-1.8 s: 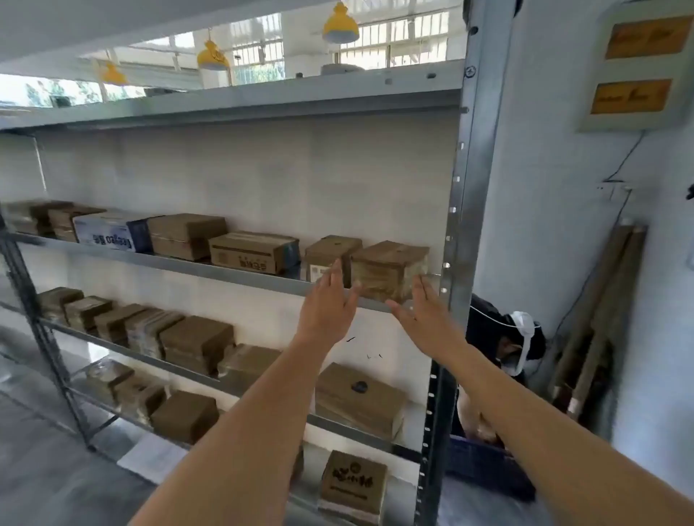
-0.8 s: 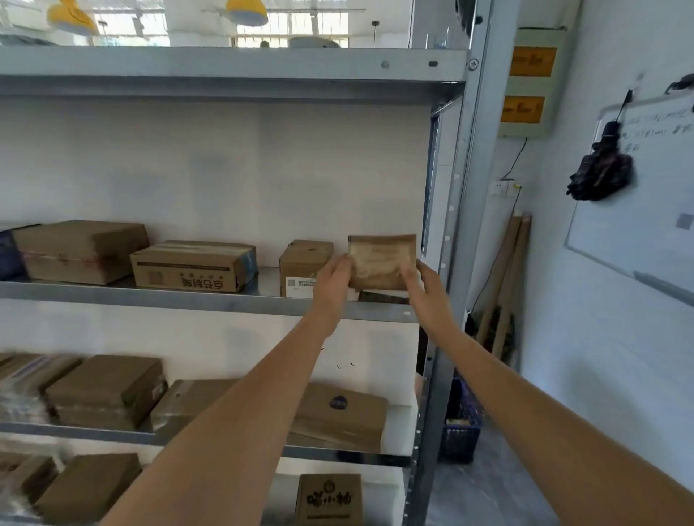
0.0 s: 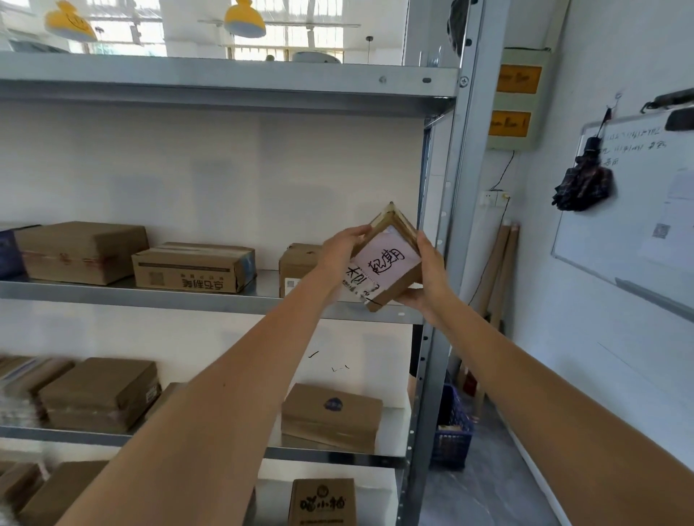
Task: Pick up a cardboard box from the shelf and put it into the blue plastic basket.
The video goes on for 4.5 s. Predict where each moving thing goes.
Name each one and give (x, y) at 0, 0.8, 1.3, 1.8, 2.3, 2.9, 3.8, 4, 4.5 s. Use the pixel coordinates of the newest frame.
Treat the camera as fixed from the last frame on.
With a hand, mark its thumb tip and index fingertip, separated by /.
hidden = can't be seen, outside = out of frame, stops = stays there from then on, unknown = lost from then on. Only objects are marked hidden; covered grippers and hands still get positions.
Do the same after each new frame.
small cardboard box with pink note: (383, 258) (370, 246) (418, 304) (687, 432) outside hidden outside outside outside
left hand: (360, 238)/(373, 228) (325, 232)/(343, 227) (369, 278)/(390, 280) (598, 370)/(633, 388) outside outside outside outside outside
right hand: (414, 233)/(409, 246) (414, 241)/(389, 240) (452, 307)/(427, 306) outside/(675, 420) outside unknown

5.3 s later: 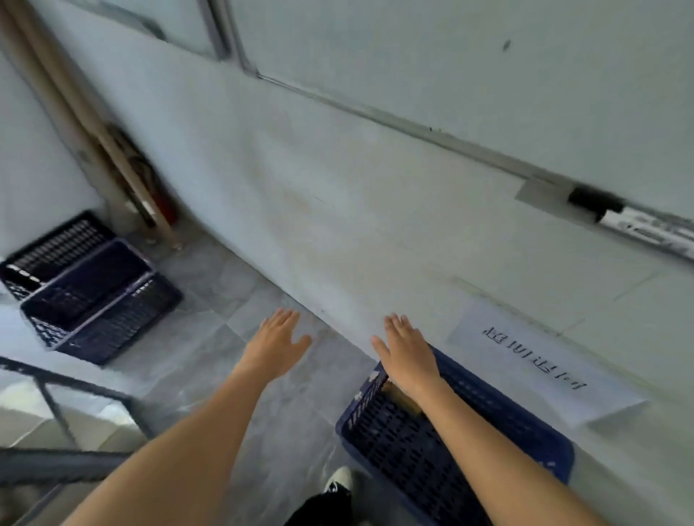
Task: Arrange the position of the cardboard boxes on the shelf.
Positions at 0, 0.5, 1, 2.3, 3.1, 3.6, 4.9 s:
left hand: (309, 331)/(295, 305) outside unknown
right hand: (375, 333)/(389, 313) (9, 414)/(31, 350) unknown

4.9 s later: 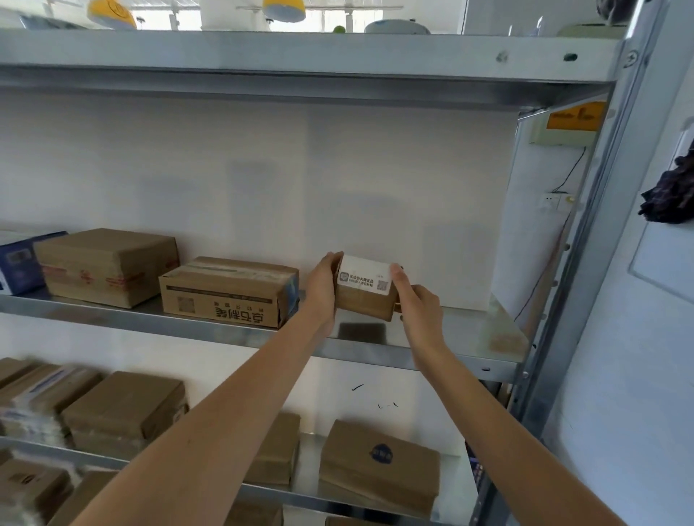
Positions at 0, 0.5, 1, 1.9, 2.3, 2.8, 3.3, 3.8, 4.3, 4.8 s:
small narrow cardboard box with white label: (365, 286) (379, 301) stops
flat cardboard box with blue tape: (229, 291) (229, 291) (237, 292) (247, 266) (254, 266) (257, 282) (271, 292) stops
cardboard box with red-printed tape: (106, 267) (106, 267) (106, 267) (106, 267) (106, 267) (106, 267) (106, 267) (106, 267) (107, 265) (94, 243)
left hand: (335, 255)/(357, 263) (313, 247)/(323, 242) (163, 253)/(182, 261) (161, 262)/(187, 258) (175, 261)/(190, 268) (176, 263)/(203, 276) (123, 275)/(140, 276) (22, 244)/(35, 234) (36, 248)/(62, 242) (17, 221)/(59, 226)
right hand: (396, 265)/(388, 295) (392, 285)/(404, 272) (263, 282)/(285, 281) (288, 279)/(283, 271) (296, 277)/(291, 272) (298, 274)/(290, 279) (277, 273)/(303, 265) (113, 257)/(131, 251) (148, 258)/(138, 259) (133, 228)/(138, 235)

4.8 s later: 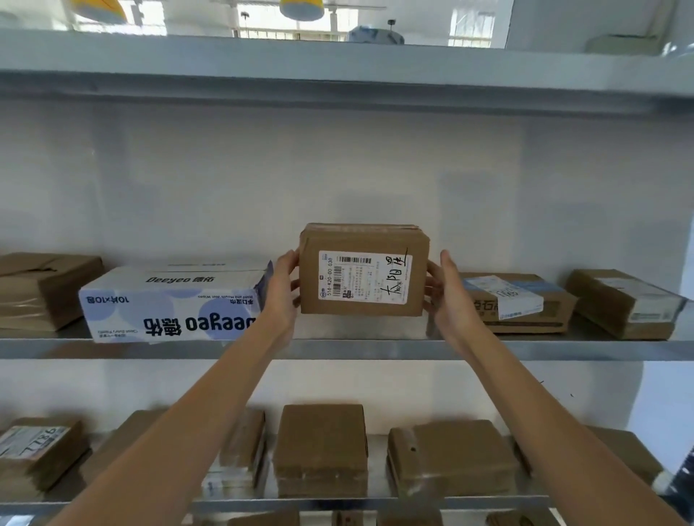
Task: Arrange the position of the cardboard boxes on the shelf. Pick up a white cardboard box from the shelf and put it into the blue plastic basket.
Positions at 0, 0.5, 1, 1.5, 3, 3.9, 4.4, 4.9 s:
cardboard box with red-printed tape: (363, 270) (360, 282) (350, 295) stops
white and blue Deeyeo box: (176, 303) (176, 303) (176, 303) (214, 303) (213, 280) (209, 358) (268, 415) outside
left hand: (292, 253)/(313, 255) (292, 262)/(311, 269) (274, 265)/(284, 250) (74, 280)/(82, 257) (45, 260)/(93, 257) (6, 328)/(65, 327) (94, 362)/(152, 349) (321, 463)/(358, 446)
right hand: (439, 251)/(407, 258) (428, 259)/(397, 275) (392, 244)/(391, 231) (240, 278)/(265, 268) (240, 247)/(234, 256) (235, 344)/(223, 348) (312, 435)/(293, 432) outside

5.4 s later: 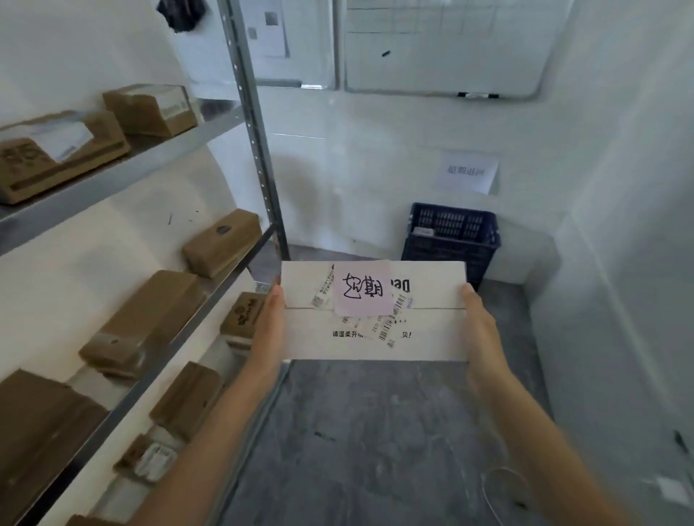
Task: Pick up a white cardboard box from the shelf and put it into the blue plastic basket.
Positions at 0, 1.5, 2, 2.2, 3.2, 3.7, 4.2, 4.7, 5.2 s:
white and blue Deeyeo box: (374, 310) (458, 234) (458, 209) (461, 206) (470, 210) (465, 232) (458, 249) (458, 244) (460, 243)
left hand: (278, 287)/(294, 275) (413, 201)/(420, 202) (423, 178)/(431, 179) (429, 173)/(436, 175) (448, 190)/(444, 195) (446, 218)/(446, 222) (442, 237)/(438, 239) (447, 236)/(438, 236) (456, 198)/(450, 194)
right hand: (464, 286)/(446, 296) (515, 215)/(508, 222) (503, 195)/(497, 204) (503, 194)/(498, 202) (501, 198)/(496, 207) (486, 226)/(488, 229) (477, 242)/(476, 248) (478, 238)/(480, 249) (473, 200)/(478, 202)

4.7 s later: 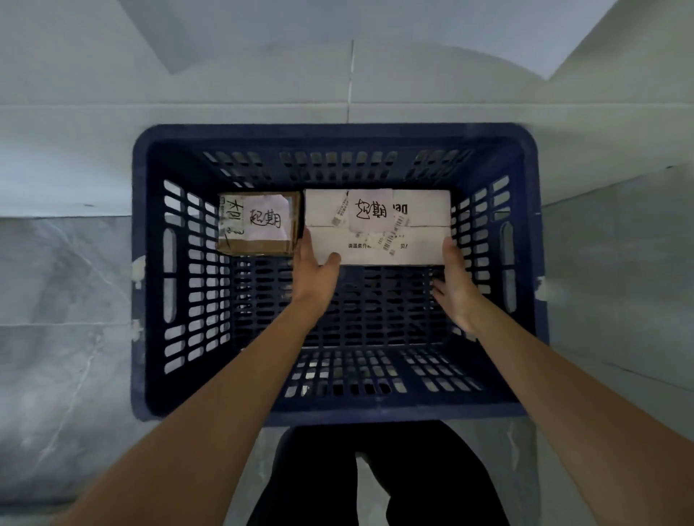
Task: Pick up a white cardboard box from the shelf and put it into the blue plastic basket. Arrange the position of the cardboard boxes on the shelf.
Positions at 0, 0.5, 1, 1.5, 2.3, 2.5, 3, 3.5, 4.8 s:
left hand: (335, 250)/(305, 228) (304, 322)/(258, 215) outside unknown
right hand: (445, 235)/(447, 242) (455, 275)/(480, 212) outside/(248, 423) unknown

